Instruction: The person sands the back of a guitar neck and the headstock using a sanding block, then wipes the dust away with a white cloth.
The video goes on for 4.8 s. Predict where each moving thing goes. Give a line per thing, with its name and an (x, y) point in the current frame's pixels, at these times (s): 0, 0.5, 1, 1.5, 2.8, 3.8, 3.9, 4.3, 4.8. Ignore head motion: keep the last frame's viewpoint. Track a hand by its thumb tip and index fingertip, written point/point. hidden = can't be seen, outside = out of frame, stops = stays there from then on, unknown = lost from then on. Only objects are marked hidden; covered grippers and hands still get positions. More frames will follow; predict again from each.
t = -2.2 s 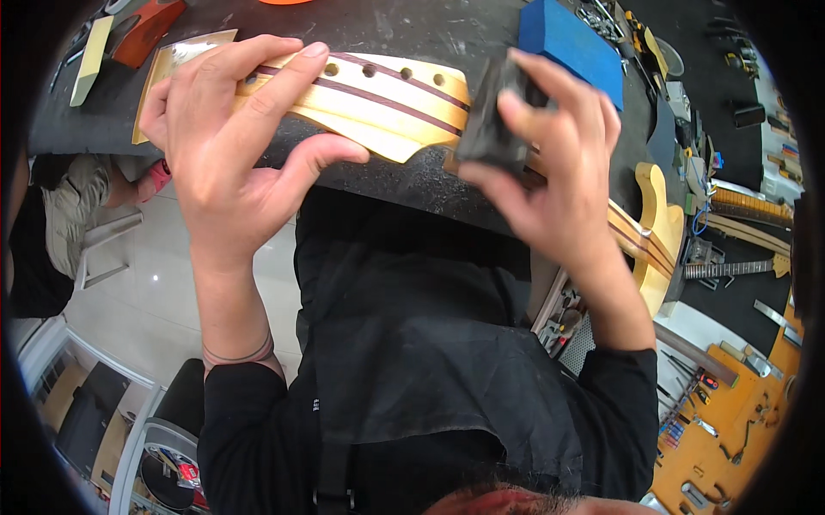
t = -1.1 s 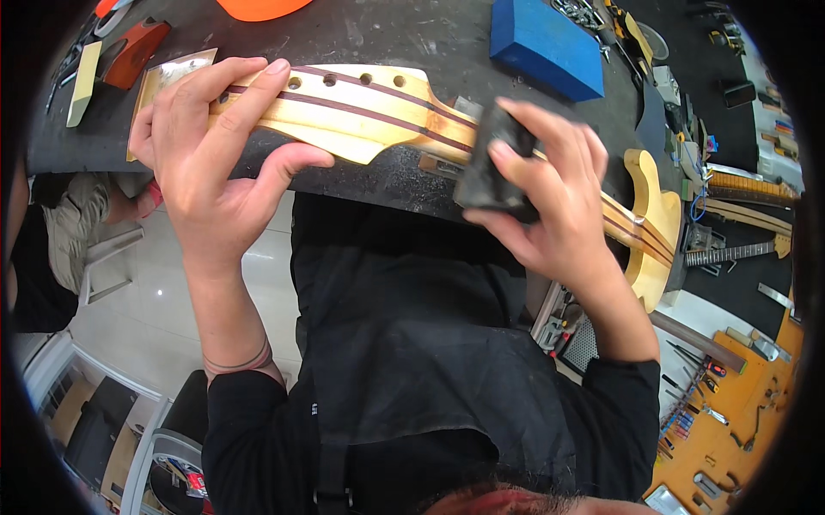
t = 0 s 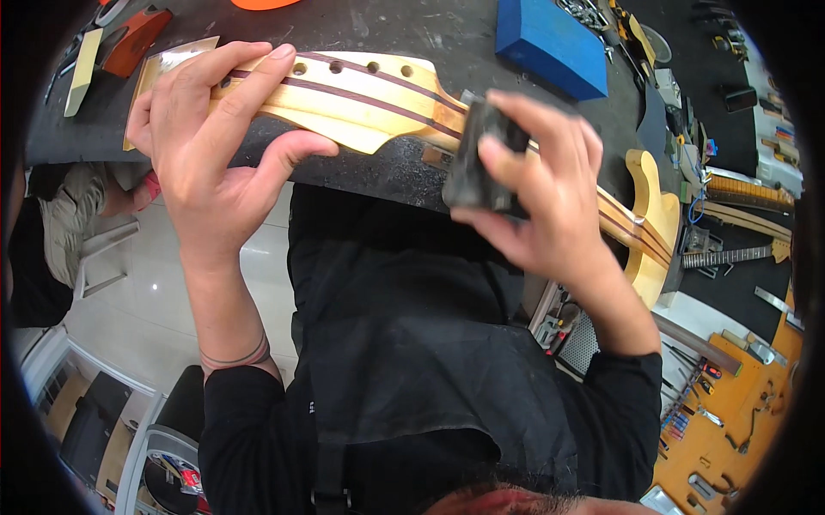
black sanding block: (483, 157) (476, 100) (577, 51) (516, 309) (429, 403) (503, 119) (493, 135) (503, 99) (486, 99)
left hand: (317, 142)/(281, 55) (317, 142)/(279, 52) (314, 124)/(283, 38) (491, 377)/(497, 269) (413, 444)/(393, 405) (477, 168)/(522, 113) (466, 175)/(514, 135) (476, 125)/(527, 98) (457, 131)/(511, 100)
right hand: (468, 204)/(488, 150) (459, 156)/(482, 94) (632, 39)/(565, 18) (500, 350)/(521, 296) (426, 248)/(376, 254) (357, 150)/(364, 142) (358, 148)/(364, 138) (521, 283)/(508, 264) (549, 189)/(572, 178)

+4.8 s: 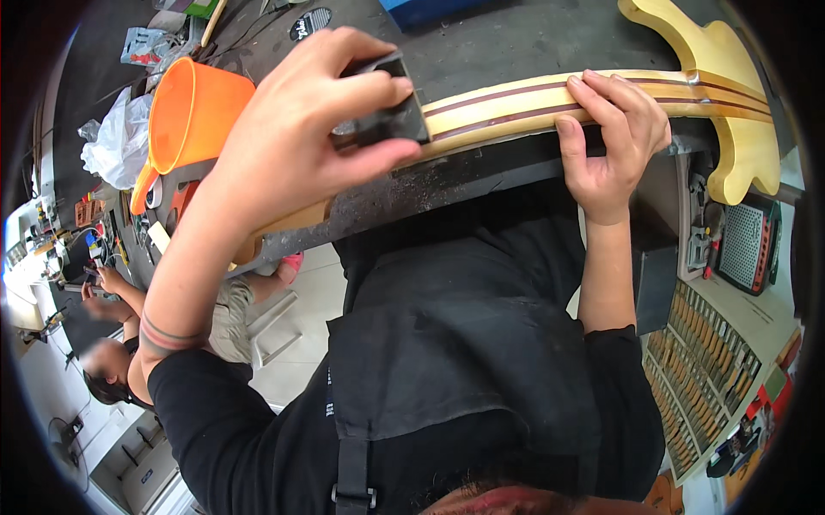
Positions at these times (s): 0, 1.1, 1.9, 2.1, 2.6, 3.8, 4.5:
black sanding block: (387, 103) (384, 144) (376, 128) (494, 96) (580, 58) (585, 274) (534, 121)
left hand: (393, 144)/(403, 85) (402, 190)/(422, 134) (413, 166)/(414, 103) (490, 133)/(488, 73) (622, 15)/outside (592, 181)/(573, 190) (521, 260)/(522, 252)
right hand: (555, 111)/(566, 83) (606, 112)/(584, 94) (607, 116)/(584, 97) (603, 114)/(581, 94) (637, 120)/(648, 103) (556, 329)/(600, 283) (491, 148)/(538, 111)

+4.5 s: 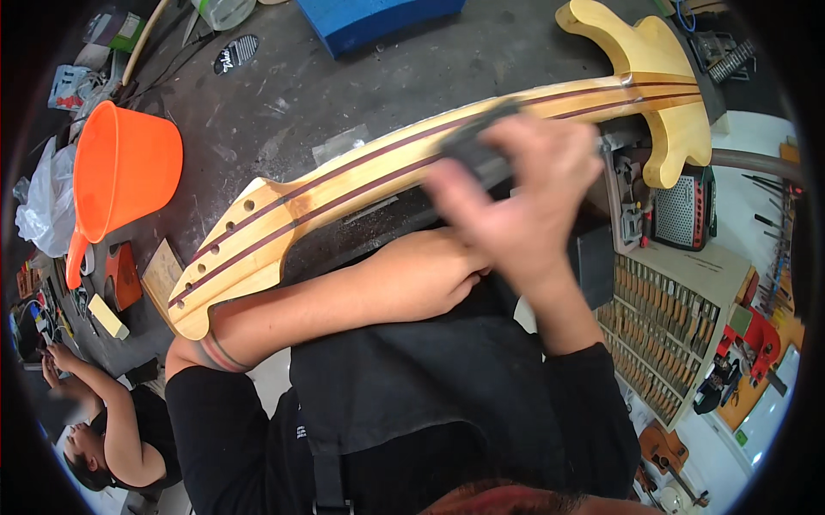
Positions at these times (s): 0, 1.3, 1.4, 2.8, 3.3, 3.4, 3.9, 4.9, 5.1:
black sanding block: (480, 145) (556, 136) (418, 177) (553, 128) (608, 131) (601, 139) (529, 140) (540, 121) (440, 153)
left hand: (472, 278)/(472, 269) (438, 287)/(454, 276) (437, 247)/(448, 236) (439, 279)/(450, 266) (445, 280)/(452, 272) (441, 279)/(450, 270) (434, 279)/(460, 263) (437, 275)/(448, 266) (452, 266)/(468, 252)
right hand: (436, 176)/(484, 135) (517, 122)/(569, 117) (475, 139)/(535, 120) (513, 128)/(557, 111) (577, 121)/(618, 116) (567, 137)/(609, 125) (488, 165)/(536, 132) (504, 122)/(546, 102) (406, 153)/(446, 114)

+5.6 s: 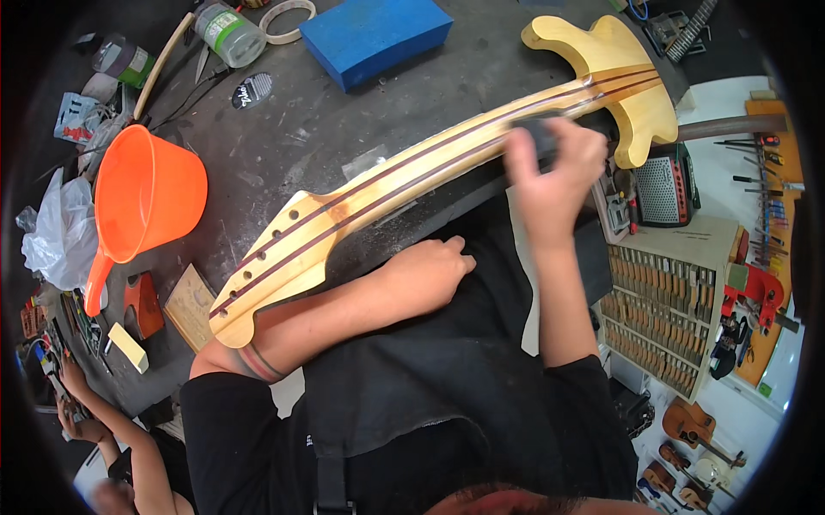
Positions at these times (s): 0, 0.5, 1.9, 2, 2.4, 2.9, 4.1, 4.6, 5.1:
black sanding block: (536, 139) (430, 172) (477, 152) (575, 122) (486, 146) (553, 119) (506, 125) (501, 138) (529, 130)
left hand: (446, 279)/(458, 268) (466, 267)/(482, 256) (441, 275)/(451, 269) (444, 278)/(454, 272) (442, 278)/(448, 271) (440, 273)/(447, 267) (433, 273)/(439, 272) (438, 281)/(446, 279) (434, 279)/(441, 278)
right hand: (510, 135)/(540, 126) (417, 180)/(455, 153) (445, 158)/(480, 136) (541, 116)/(571, 119) (458, 145)/(496, 129) (530, 113)/(557, 106) (480, 126)/(503, 104) (470, 148)/(505, 126) (500, 136)/(531, 120)

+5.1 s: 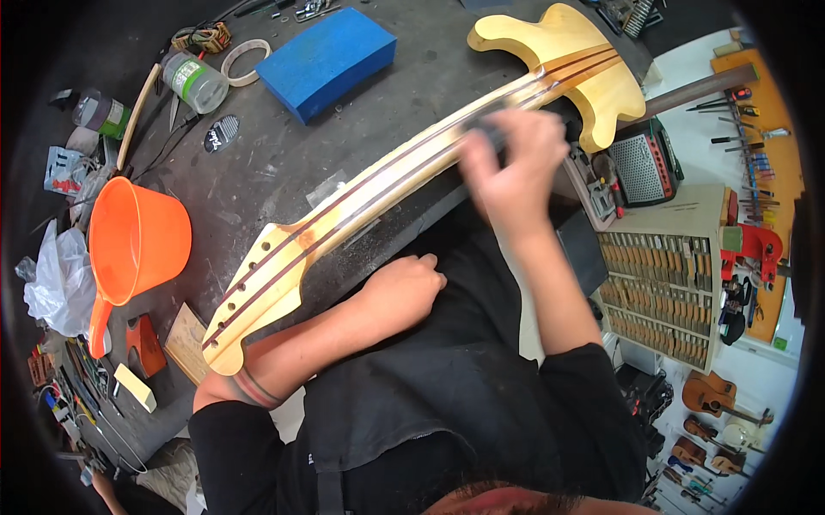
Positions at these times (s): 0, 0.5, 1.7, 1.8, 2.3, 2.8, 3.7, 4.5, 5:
black sanding block: (487, 131) (436, 155) (547, 110) (487, 128) (501, 129) (403, 168) (334, 189) (487, 123) (409, 179)
left hand: (420, 293)/(428, 291) (420, 289)/(428, 286) (427, 293)/(431, 289) (424, 292)/(428, 288) (424, 288)/(433, 280) (449, 284)/(453, 278) (455, 278)/(463, 267) (437, 291)/(438, 284) (433, 279)/(443, 271)
right hand: (459, 143)/(488, 122) (413, 185)/(439, 144) (517, 130)/(543, 109) (456, 175)/(475, 137) (462, 150)/(489, 124) (382, 176)/(413, 149) (338, 188)/(375, 165) (436, 138)/(470, 130) (415, 174)/(445, 149)

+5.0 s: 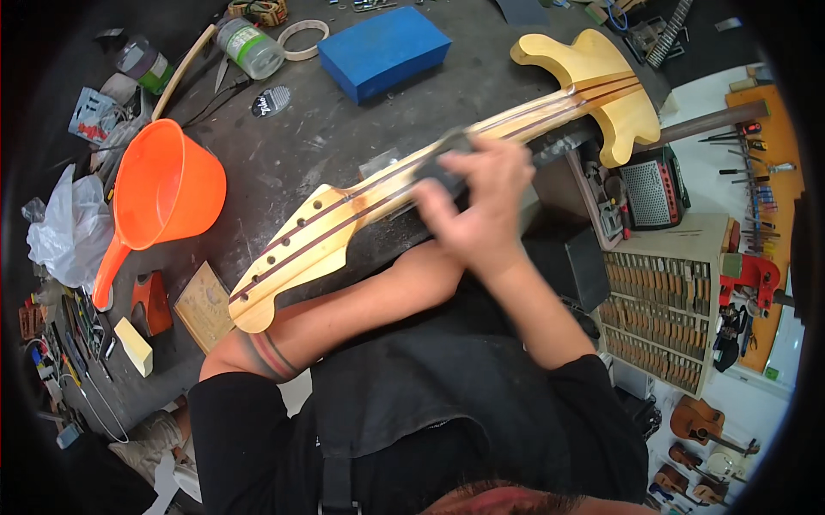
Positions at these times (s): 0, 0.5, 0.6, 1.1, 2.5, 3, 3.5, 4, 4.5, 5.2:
black sanding block: (443, 167) (551, 101) (576, 82) (520, 52) (614, 144) (635, 143) (634, 153) (606, 138) (450, 161) (418, 183)
white cloth: hidden hidden hidden hidden (403, 159) (427, 144) (550, 94) (460, 272) hidden hidden
left hand: (449, 271)/(459, 264) (481, 321)/(493, 310) (238, 423)/(262, 363) unknown
right hand: (450, 163)/(480, 143) (541, 97)/(556, 91) (564, 79)/(564, 73) (530, 52)/(519, 32) (632, 154)/(618, 128) (652, 155)/(638, 126) (650, 165)/(638, 137) (610, 139)/(605, 124) (424, 178)/(459, 148) (419, 177)/(451, 155)

